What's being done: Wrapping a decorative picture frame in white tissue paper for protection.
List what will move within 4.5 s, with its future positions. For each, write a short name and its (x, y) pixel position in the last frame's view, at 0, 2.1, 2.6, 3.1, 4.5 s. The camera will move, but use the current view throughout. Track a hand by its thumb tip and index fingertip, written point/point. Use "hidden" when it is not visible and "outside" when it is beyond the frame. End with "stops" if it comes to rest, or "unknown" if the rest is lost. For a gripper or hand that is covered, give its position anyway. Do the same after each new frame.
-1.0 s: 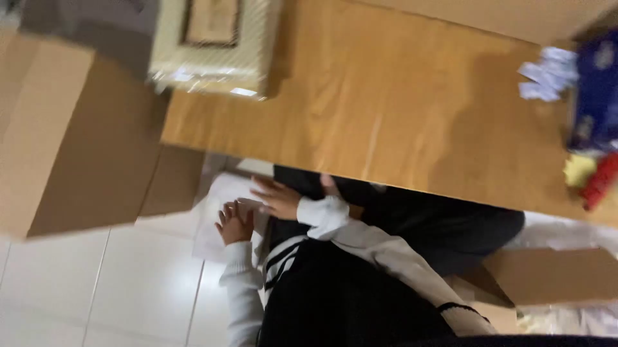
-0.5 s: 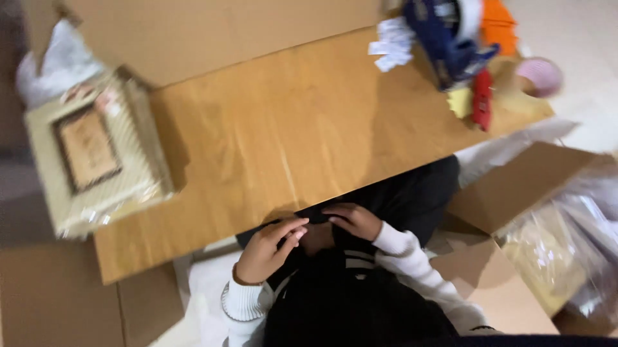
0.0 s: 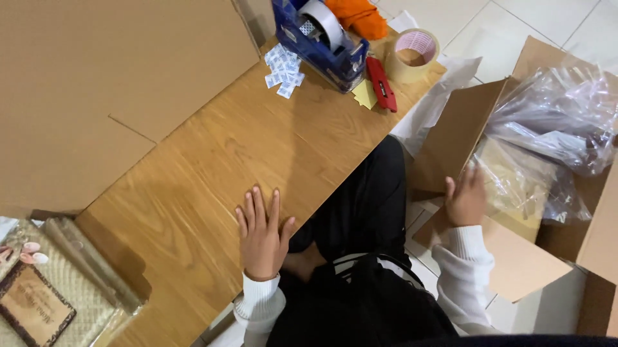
white tissue paper sheet: hidden hidden hidden (400, 93) (218, 184)
left hand: (294, 218)/(276, 191) (284, 212)/(268, 186) (277, 207)/(264, 179) (310, 155)/(312, 142) (198, 265)/(164, 245)

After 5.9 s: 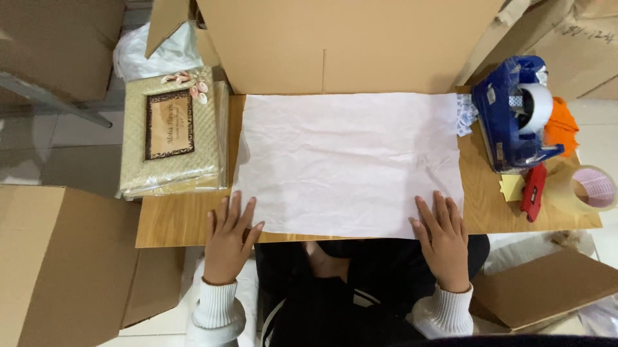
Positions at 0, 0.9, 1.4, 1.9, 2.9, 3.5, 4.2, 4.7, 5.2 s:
woven picture frame with shells: (170, 126) (170, 130) (178, 152) (197, 180) (376, 218) (356, 159) (357, 158) (354, 156) (349, 153)
left hand: (261, 228)/(254, 200) (216, 178)/(183, 152) (198, 197)/(196, 179) (183, 243)/(186, 227) (319, 187)/(310, 157) (338, 224)/(321, 176) (333, 212)/(327, 182) (329, 212)/(324, 186) (325, 211)/(315, 181)
right hand: (414, 225)/(418, 200) (494, 242)/(499, 232) (492, 236)/(492, 229) (468, 235)/(463, 225) (438, 263)/(436, 245) (380, 206)/(365, 197) (390, 208)/(402, 187) (374, 220)/(399, 187) (370, 218)/(395, 186)

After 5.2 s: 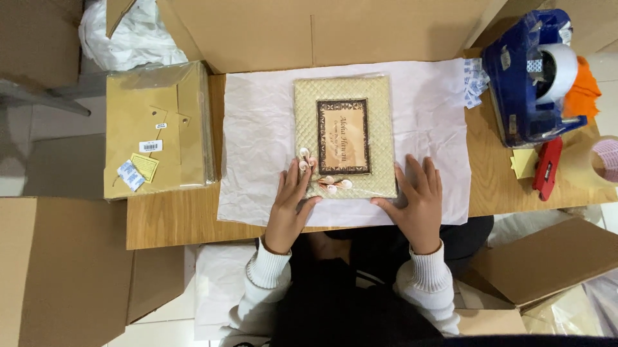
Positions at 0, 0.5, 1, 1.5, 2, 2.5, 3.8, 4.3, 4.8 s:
woven picture frame with shells: (343, 137) (344, 141) (348, 151) stops
left hand: (321, 197)/(308, 167) (339, 210)/(329, 171) (335, 208)/(320, 168) (281, 210)/(273, 185) (315, 213)/(311, 185) (304, 228)/(289, 194) (297, 207)/(291, 208) (263, 198)/(253, 198) (370, 219)/(365, 192)
right hand: (370, 201)/(396, 165) (367, 209)/(377, 169) (374, 212)/(388, 169) (388, 221)/(399, 188) (368, 217)/(373, 181) (385, 228)/(400, 193) (411, 201)/(413, 204) (405, 198)/(412, 205) (404, 200)/(409, 206)

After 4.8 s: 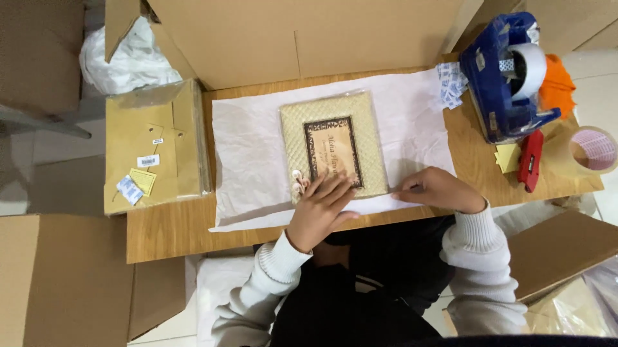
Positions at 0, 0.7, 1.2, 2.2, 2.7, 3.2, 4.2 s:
left hand: (362, 215)/(355, 190) (354, 201)/(354, 194) (351, 201)/(354, 192) stops
right hand: (394, 196)/(400, 201) (399, 188)/(403, 184) (388, 204)/(390, 192) (475, 201)/(467, 205) (472, 199)/(466, 200) (456, 203)/(467, 195) (465, 195)/(459, 197)

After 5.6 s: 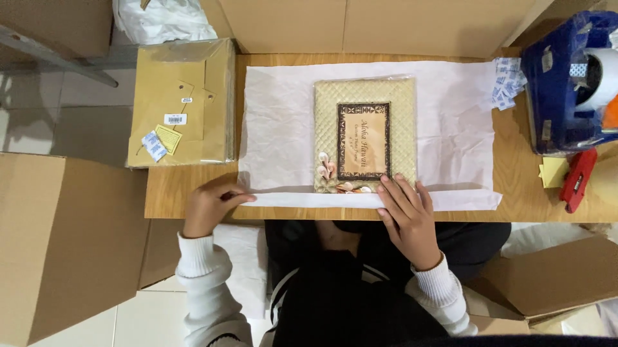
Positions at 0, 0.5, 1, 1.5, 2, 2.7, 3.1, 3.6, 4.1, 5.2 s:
left hand: (257, 200)/(246, 195) (341, 229)/(343, 206) (276, 211)/(266, 191) (314, 218)/(303, 193) (242, 213)/(227, 200) (374, 222)/(373, 191) (371, 219)/(370, 189) (370, 215)/(371, 191) (375, 200)/(372, 197) (375, 201)/(372, 194)
right hand: (379, 208)/(377, 186) (378, 207)/(377, 184) (375, 205)/(374, 183) (374, 205)/(374, 182) (374, 205)/(374, 183) (395, 219)/(412, 185) (454, 218)/(470, 193) (483, 216)/(487, 195) (410, 77)/(399, 69) (381, 98)/(385, 84)

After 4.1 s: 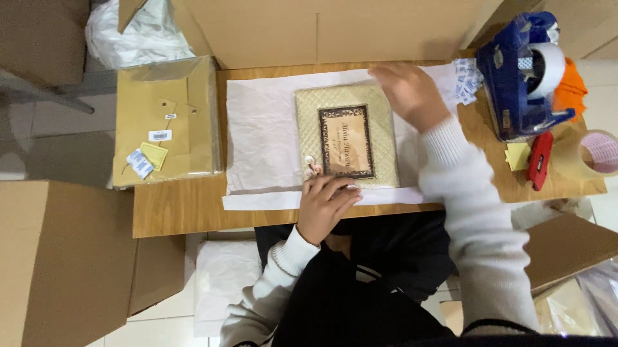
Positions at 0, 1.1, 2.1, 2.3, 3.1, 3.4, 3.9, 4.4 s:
left hand: (361, 197)/(357, 194) (360, 198)/(357, 192) (355, 189)/(351, 184) (342, 176)/(340, 175) (314, 90)/(312, 91) (316, 92)/(311, 93) (313, 90)/(310, 94) (283, 93)/(290, 88)
right hand: (380, 81)/(369, 75) (356, 104)/(358, 91) (348, 97)/(348, 101) (353, 99)/(348, 103) (374, 88)/(372, 82) (397, 81)/(390, 70) (429, 78)/(428, 75) (446, 80)/(439, 82)

